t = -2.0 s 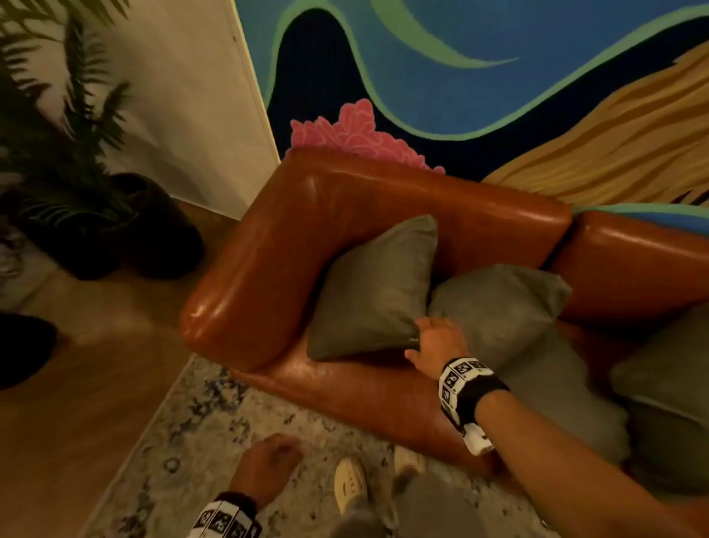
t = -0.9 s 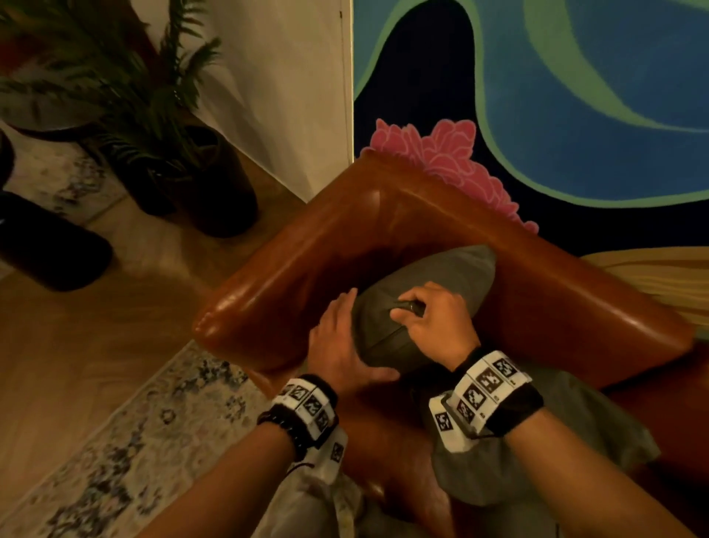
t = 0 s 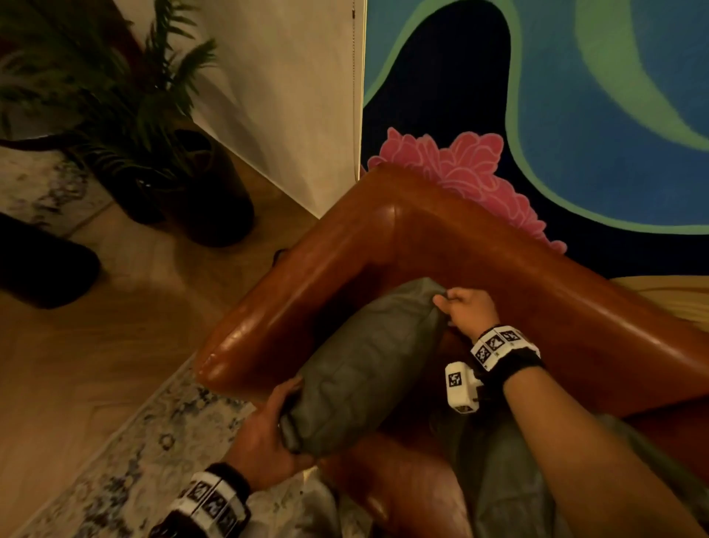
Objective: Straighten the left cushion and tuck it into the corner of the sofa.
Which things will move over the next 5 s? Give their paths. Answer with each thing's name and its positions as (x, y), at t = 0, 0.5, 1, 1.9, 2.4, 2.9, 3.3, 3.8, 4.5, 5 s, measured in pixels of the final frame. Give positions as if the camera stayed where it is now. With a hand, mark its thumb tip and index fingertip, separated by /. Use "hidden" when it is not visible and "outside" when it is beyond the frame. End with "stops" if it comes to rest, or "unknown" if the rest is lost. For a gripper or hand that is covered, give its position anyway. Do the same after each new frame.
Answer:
grey-green cushion: (368, 366) (386, 334) (372, 349) (346, 353) (337, 361) (328, 369) (346, 366) (341, 370) stops
grey-green cushion: (543, 477) (543, 477) (543, 477) (543, 477) (543, 477) (543, 477) (543, 477) (553, 479) (465, 440) (492, 449)
left hand: (324, 459)/(304, 378) (400, 382)/(340, 279) (330, 407)/(312, 394) (285, 409)/(280, 404) (273, 410)/(267, 409) (262, 424)/(247, 414) (317, 412)/(286, 360) outside/(540, 453) (498, 471)/(477, 421) (557, 503)/(518, 399)
right hand: (432, 300)/(437, 306) (370, 318)/(381, 319) (396, 330)/(400, 311) (398, 266)/(408, 278) (388, 271)/(396, 278) (374, 281)/(384, 284) (478, 326)/(492, 318) (670, 503)/(676, 491) (529, 459)/(524, 446) (530, 444)/(537, 415)

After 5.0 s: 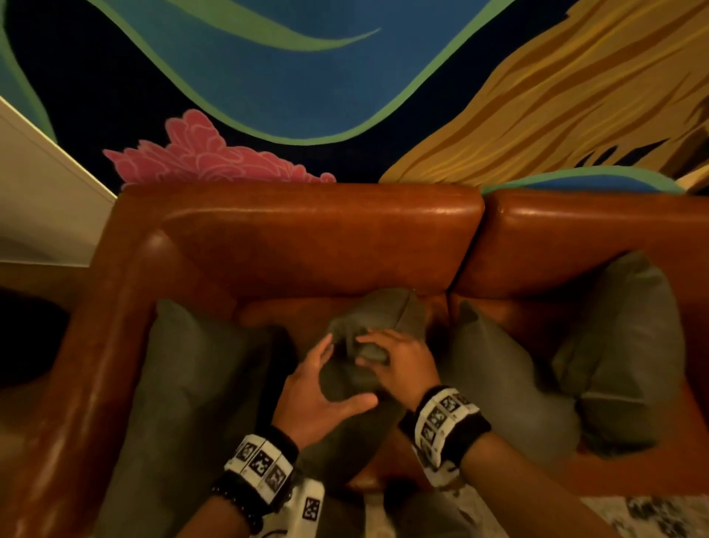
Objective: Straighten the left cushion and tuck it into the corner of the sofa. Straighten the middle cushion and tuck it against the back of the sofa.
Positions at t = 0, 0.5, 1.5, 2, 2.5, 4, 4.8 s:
grey-green cushion: (360, 377) (381, 343) (414, 317) (380, 301) (375, 306) (351, 311) (351, 311)
grey-green cushion: (623, 353) (623, 353) (623, 353) (623, 353) (623, 353) (623, 353) outside
left hand: (374, 398)/(330, 332) (326, 417)/(328, 387) (391, 411)/(326, 359) (326, 298)/(324, 276) (364, 277)/(334, 264) (449, 402)/(430, 368) (680, 384)/(589, 337)
right hand: (354, 362)/(355, 333) (410, 280)/(415, 277) (445, 289)/(443, 275) (435, 256)/(433, 252) (393, 285)/(418, 263) (594, 444)/(618, 405) outside

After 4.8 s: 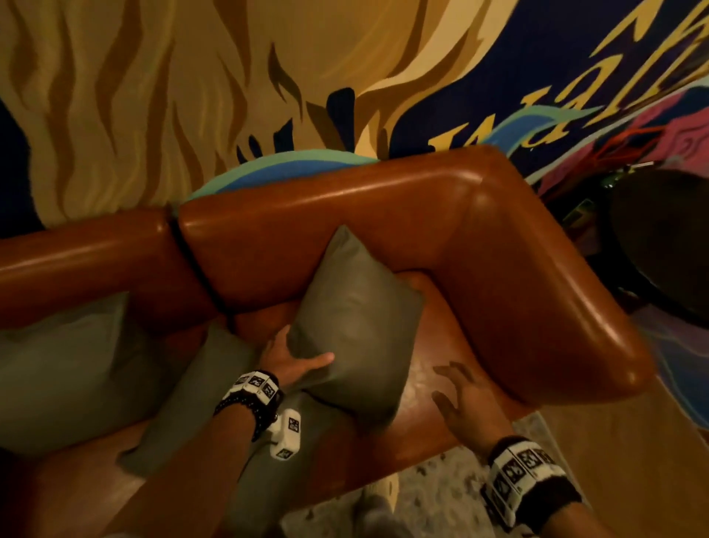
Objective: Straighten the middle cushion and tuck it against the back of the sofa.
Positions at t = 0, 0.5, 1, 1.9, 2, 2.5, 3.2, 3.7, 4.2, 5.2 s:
grey-green cushion: (357, 327) (376, 331) (388, 368) (459, 358) (464, 349) (476, 352) (475, 348) (453, 326) stops
grey-green cushion: (227, 427) (227, 427) (227, 427) (227, 427) (227, 427) (227, 427) (227, 427) (227, 427) (227, 427) (249, 401)
left hand: (334, 355)/(290, 328) (383, 357)/(329, 351) (378, 378)/(354, 370) (428, 336)/(435, 296) (439, 322)/(451, 291) (484, 299)/(501, 267) (494, 286)/(449, 254) (357, 346)/(311, 329) (207, 479)/(158, 505) (206, 430)/(203, 446)
right hand: (435, 393)/(435, 365) (465, 379)/(469, 360) (469, 321)/(485, 317) (547, 357)/(559, 380) (545, 379)/(556, 393) (544, 392)/(547, 397) (550, 370)/(565, 394) (495, 296)/(503, 307) (294, 378)/(310, 366) (276, 372)/(310, 377)

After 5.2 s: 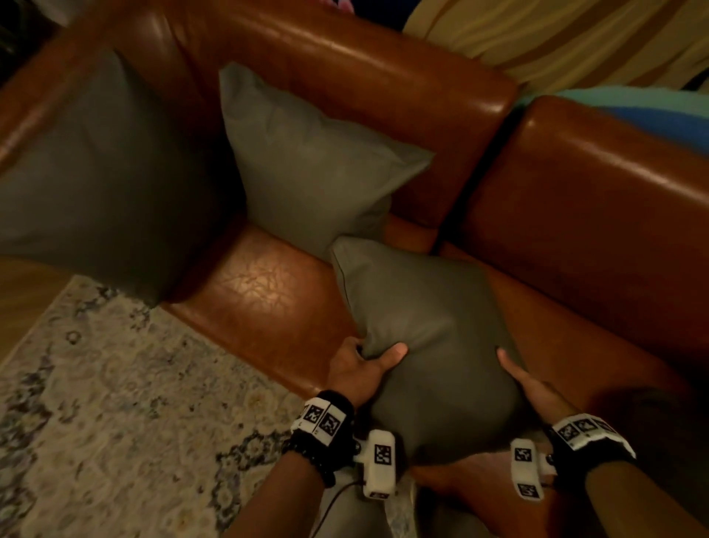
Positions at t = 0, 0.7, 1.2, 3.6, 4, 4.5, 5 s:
grey-green cushion: (432, 344) (546, 325) (586, 292) (601, 305) (600, 303) (592, 275) (584, 280)
left hand: (404, 345)/(376, 344) (483, 327)/(446, 275) (489, 237)/(499, 230) (562, 169)/(537, 174) (597, 273)/(484, 260) (594, 238)/(481, 236) (584, 248)/(480, 236)
right hand: (494, 353)/(497, 377) (574, 355)/(617, 355) (612, 343)/(657, 340) (675, 354)/(678, 350) (663, 335)/(649, 348) (663, 280)/(696, 340) (660, 284)/(691, 342)

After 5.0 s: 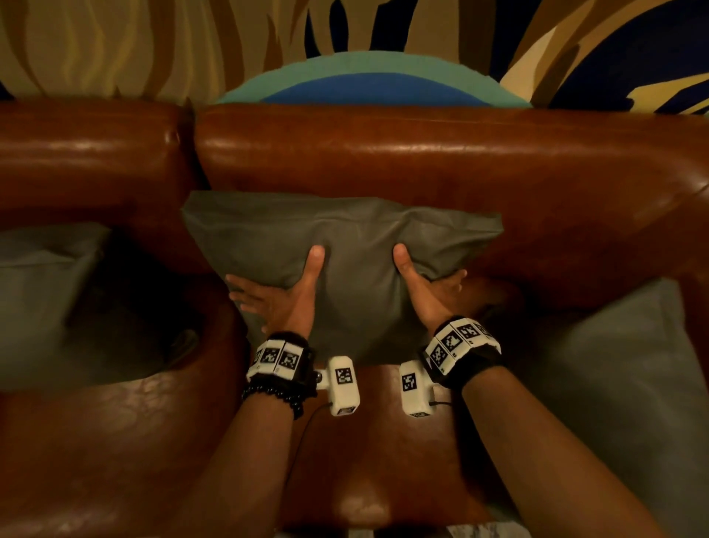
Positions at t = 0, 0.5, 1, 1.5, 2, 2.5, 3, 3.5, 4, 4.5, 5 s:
grey-green cushion: (343, 275) (346, 279) (347, 263) (349, 252) (349, 251) (345, 269) (347, 277) (337, 285) (339, 287) (339, 287) (343, 279)
left hand: (320, 248)/(232, 280) (301, 269)/(299, 305) (307, 234)/(285, 290) (308, 218)/(292, 285) (309, 217)/(294, 275) (300, 249)/(302, 283) (318, 268)/(266, 224) (225, 222)/(226, 223) (219, 207)/(218, 229) (203, 202)/(197, 208) (282, 266)/(217, 234)
right hand: (400, 247)/(467, 273) (399, 279)/(392, 305) (390, 245)/(399, 279) (384, 231)/(395, 270) (378, 231)/(386, 268) (394, 259)/(394, 280) (367, 274)/(427, 213) (462, 243)/(468, 232) (473, 215)/(481, 223) (481, 210)/(498, 216) (409, 279)/(458, 236)

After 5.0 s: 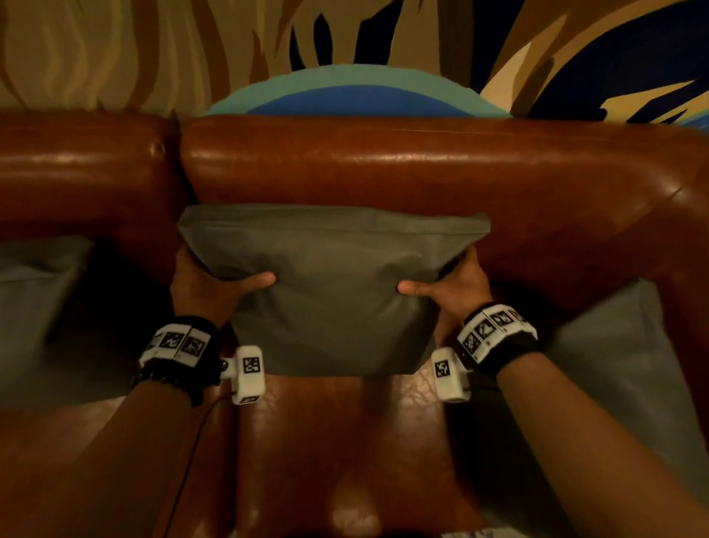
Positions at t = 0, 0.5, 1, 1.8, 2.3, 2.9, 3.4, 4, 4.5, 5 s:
grey-green cushion: (332, 288) (334, 294) (337, 289) (338, 298) (336, 289) (340, 296) (338, 285) (335, 290) (335, 299) (338, 303)
left hand: (271, 277)/(204, 246) (349, 323)/(341, 319) (314, 281)/(310, 302) (328, 375)/(301, 278) (319, 347)/(251, 244) (305, 323)/(305, 336) (279, 291)/(309, 307) (243, 286)/(271, 301) (251, 278)/(276, 296) (272, 279)/(203, 268)
right hand: (398, 287)/(445, 243) (408, 284)/(447, 262) (368, 300)/(370, 305) (383, 366)/(361, 288) (383, 345)/(391, 242) (394, 377)/(435, 355) (378, 330)/(386, 316) (403, 311)/(403, 307) (411, 278)/(415, 296) (422, 261)/(465, 267)

